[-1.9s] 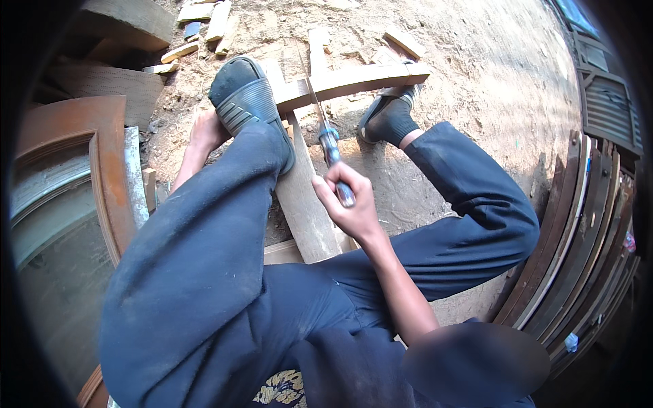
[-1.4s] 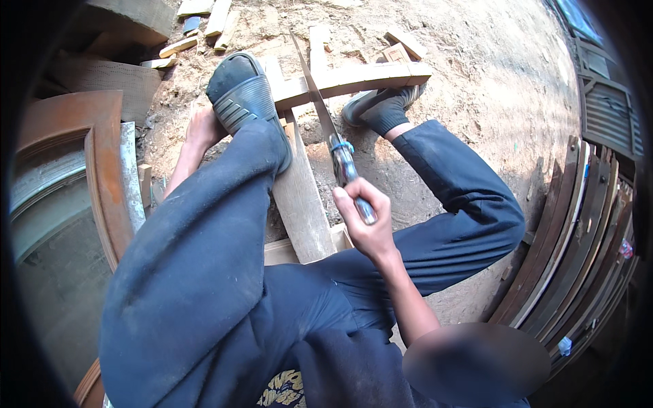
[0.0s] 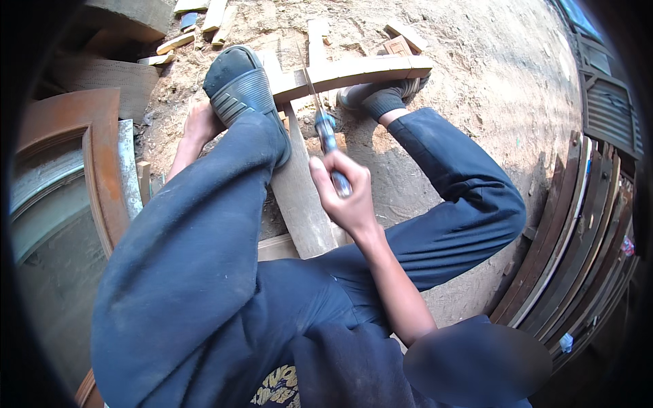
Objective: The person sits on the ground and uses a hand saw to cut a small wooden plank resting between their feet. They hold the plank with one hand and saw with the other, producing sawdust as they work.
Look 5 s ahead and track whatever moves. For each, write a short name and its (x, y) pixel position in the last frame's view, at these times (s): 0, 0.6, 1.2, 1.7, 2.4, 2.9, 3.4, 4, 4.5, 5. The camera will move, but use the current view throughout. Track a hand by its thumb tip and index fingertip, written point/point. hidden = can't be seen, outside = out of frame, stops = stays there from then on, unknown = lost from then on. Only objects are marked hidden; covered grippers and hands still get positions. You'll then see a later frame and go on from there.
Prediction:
hand saw with blue handle: (323, 121) (327, 106) (332, 135) (328, 108) (343, 142) (342, 155) (343, 142) (331, 108) (342, 125) (342, 142)
left hand: (268, 83)/(256, 76) (239, 111)/(228, 102) (231, 118)/(222, 109) (239, 117)/(231, 109) (230, 109)/(223, 104) (233, 112)/(226, 108) (241, 117)/(233, 109) (239, 111)/(230, 103) stops
right hand: (313, 162)/(322, 177) (315, 143)/(324, 158) (324, 179)/(332, 193) (320, 143)/(326, 158) (337, 180)/(343, 196) (331, 190)/(340, 205) (334, 179)/(342, 195) (332, 144)/(360, 108) (345, 168)/(353, 132) (347, 182)/(354, 141)

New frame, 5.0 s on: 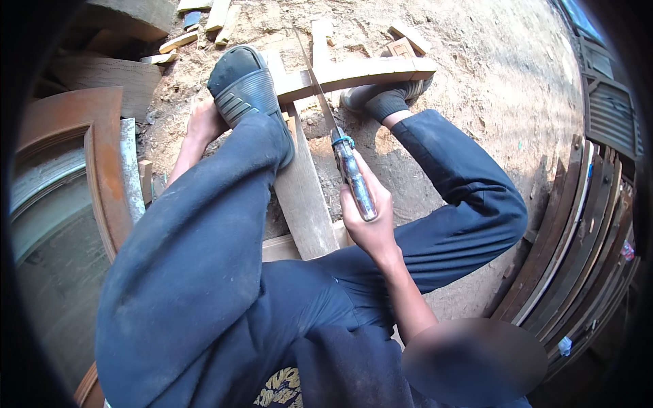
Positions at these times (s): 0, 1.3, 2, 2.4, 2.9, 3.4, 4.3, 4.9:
hand saw with blue handle: (342, 144) (334, 145) (339, 141) (341, 145) (344, 160) (341, 134) (322, 102) (348, 163)
right hand: (347, 185)/(354, 143) (338, 189)/(348, 147) (342, 185)/(351, 145) (344, 188)/(353, 147) (347, 201)/(358, 161) (345, 179)/(354, 140) (325, 148)/(332, 111) (348, 210)/(365, 162)

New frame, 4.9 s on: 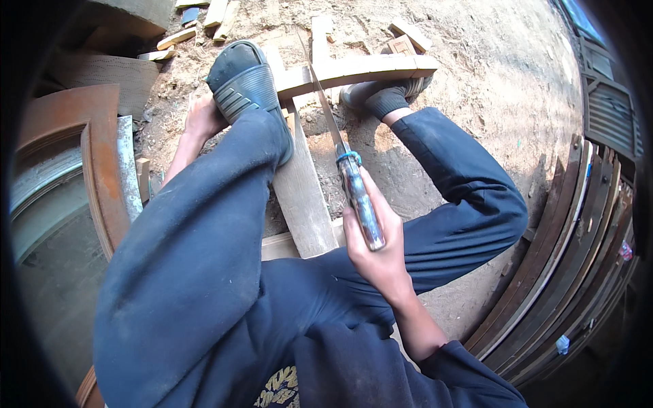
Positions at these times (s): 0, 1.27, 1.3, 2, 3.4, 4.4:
hand saw with blue handle: (348, 160) (339, 148) (330, 120) (338, 152) (335, 124) (331, 104)
right hand: (349, 208)/(365, 159) (342, 187)/(353, 144) (337, 181)/(347, 138) (341, 192)/(351, 150) (338, 172)/(348, 131) (333, 149)/(343, 110)

